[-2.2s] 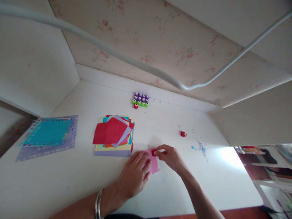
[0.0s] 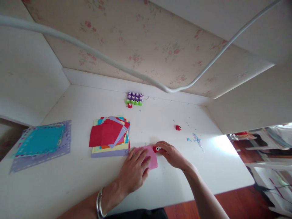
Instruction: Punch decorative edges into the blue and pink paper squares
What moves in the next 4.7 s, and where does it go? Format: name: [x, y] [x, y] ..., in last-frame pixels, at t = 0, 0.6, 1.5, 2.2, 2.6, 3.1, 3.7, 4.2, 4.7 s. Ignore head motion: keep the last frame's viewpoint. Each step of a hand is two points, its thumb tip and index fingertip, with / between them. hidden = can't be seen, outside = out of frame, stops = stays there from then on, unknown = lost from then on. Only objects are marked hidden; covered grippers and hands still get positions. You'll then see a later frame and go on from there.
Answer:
pink paper square: [148, 158] [144, 164] [142, 166] [147, 166] [146, 162] [145, 157] [145, 152] [143, 151] [142, 152]
red craft punch: [156, 149] [151, 153] [156, 147] [178, 139] [184, 134] [183, 129] stops
red craft punch: [130, 105] [130, 105] [130, 105] [130, 105] [130, 105] [130, 105] [130, 105] [130, 105] [139, 115]
left hand: [149, 169]/[152, 158] [146, 155]/[146, 147] [144, 152]/[144, 155] [148, 154]/[151, 150] [145, 167]/[147, 163] [143, 162]/[147, 157] [143, 160]/[147, 152] [142, 160]/[145, 153] [138, 154]/[141, 148]
right hand: [159, 149]/[154, 149] [156, 154]/[149, 151] [159, 150]/[155, 145] [179, 141]/[178, 137] [188, 135]/[185, 131] [185, 131]/[184, 127] [182, 128]/[179, 123] [138, 114]/[135, 110] [140, 116]/[137, 116]

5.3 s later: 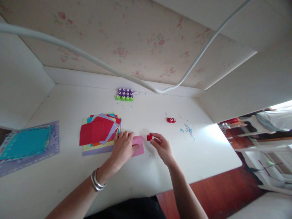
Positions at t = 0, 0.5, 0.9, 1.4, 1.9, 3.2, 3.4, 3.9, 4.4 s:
red craft punch: [150, 137] [146, 137] [143, 136] [144, 136] [143, 136] [142, 141] stops
left hand: [137, 144]/[135, 136] [135, 142]/[135, 135] [136, 143]/[135, 140] [135, 143]/[135, 141] [135, 144]/[136, 140] [138, 153]/[140, 144] [136, 161]/[139, 150] stops
right hand: [151, 140]/[151, 135] [148, 140]/[147, 134] [145, 140]/[144, 134] [144, 139]/[144, 134] [144, 139]/[143, 134] [145, 142]/[142, 139] [144, 142]/[141, 139] [144, 142]/[141, 140] [143, 139]/[141, 140]

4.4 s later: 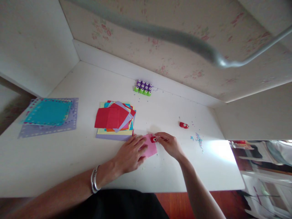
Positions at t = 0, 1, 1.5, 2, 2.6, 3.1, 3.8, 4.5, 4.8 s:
pink paper square: [149, 147] [148, 146] [149, 145] [149, 146] [149, 149] [149, 147] [149, 141] stops
red craft punch: [153, 139] [153, 139] [153, 139] [153, 139] [154, 140] [162, 140] [195, 130] [192, 128] [192, 129]
left hand: [146, 157]/[149, 147] [145, 156]/[150, 146] [146, 155]/[150, 146] [145, 156]/[150, 147] [145, 157]/[150, 149] [145, 154]/[150, 147] [146, 152]/[151, 144] [147, 152]/[151, 144] [145, 150]/[151, 143]
right hand: [157, 137]/[154, 137] [154, 139]/[154, 138] [154, 138]/[155, 140] [155, 139]/[155, 140] [155, 140]/[155, 140] [163, 142]/[161, 136] [197, 133]/[195, 128] [193, 124]/[189, 121] [184, 121]/[180, 124]

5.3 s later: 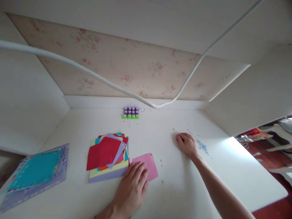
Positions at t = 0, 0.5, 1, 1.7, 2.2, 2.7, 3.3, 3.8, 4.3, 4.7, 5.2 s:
pink paper square: [146, 167] [146, 169] [146, 169] [146, 168] [144, 159] [146, 162] stops
green craft punch: [137, 117] [137, 117] [136, 117] [156, 152] [157, 149] [155, 151] [154, 153] [153, 156] [152, 157] stops
left hand: [145, 181]/[150, 170] [145, 182]/[150, 173] [144, 182]/[149, 173] [145, 164]/[143, 155] [144, 154]/[144, 151] [145, 156]/[145, 151] [145, 156]/[145, 152] [147, 162]/[148, 154] [152, 177]/[151, 168] stops
right hand: [178, 136]/[176, 136] [167, 130]/[164, 128] [138, 120]/[134, 117] [160, 156]/[157, 150] [159, 151]/[157, 146] [157, 155]/[156, 149] [156, 156]/[155, 152] [157, 155]/[154, 154] [154, 155]/[153, 156] stops

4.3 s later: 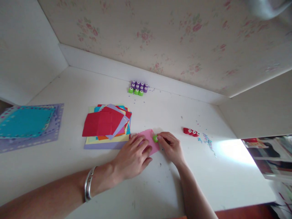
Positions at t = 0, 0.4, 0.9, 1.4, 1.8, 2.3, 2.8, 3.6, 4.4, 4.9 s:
green craft punch: [156, 139] [154, 138] [154, 139] [155, 140] [157, 141] [163, 138] [168, 134] [186, 126] stops
left hand: [152, 158]/[153, 149] [152, 161]/[153, 150] [152, 161]/[153, 151] [153, 162]/[154, 152] [153, 163]/[155, 153] [152, 163]/[154, 152] [152, 162]/[155, 153] [152, 162]/[154, 151] [150, 156]/[153, 150] [146, 144]/[143, 135]
right hand: [159, 137]/[156, 138] [159, 137]/[156, 138] [157, 137]/[156, 138] [157, 138]/[152, 139] [157, 138]/[153, 141] [164, 135]/[161, 136] [171, 133]/[167, 133] [191, 126]/[186, 125] [147, 98]/[144, 95] [145, 98]/[142, 99]

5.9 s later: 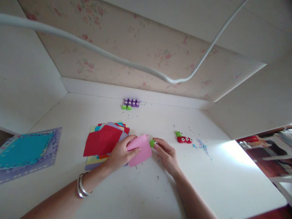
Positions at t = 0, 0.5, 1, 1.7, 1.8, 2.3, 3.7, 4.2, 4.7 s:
green craft punch: [153, 143] [151, 144] [152, 144] [148, 150] [148, 150] [146, 151] [146, 152] [150, 151] [155, 148]
left hand: [140, 148]/[138, 139] [138, 147]/[137, 139] [138, 146]/[137, 138] [141, 150]/[141, 139] [143, 154]/[143, 140] [145, 170]/[146, 160] [144, 172]/[144, 168] [145, 170]/[146, 164] [145, 170]/[146, 164]
right hand: [155, 146]/[154, 141] [154, 147]/[153, 142] [154, 148]/[153, 143] [150, 152]/[147, 149] [150, 153]/[147, 149] [150, 147]/[156, 155] [148, 150]/[156, 157] [153, 148]/[161, 155] [158, 148]/[156, 152]

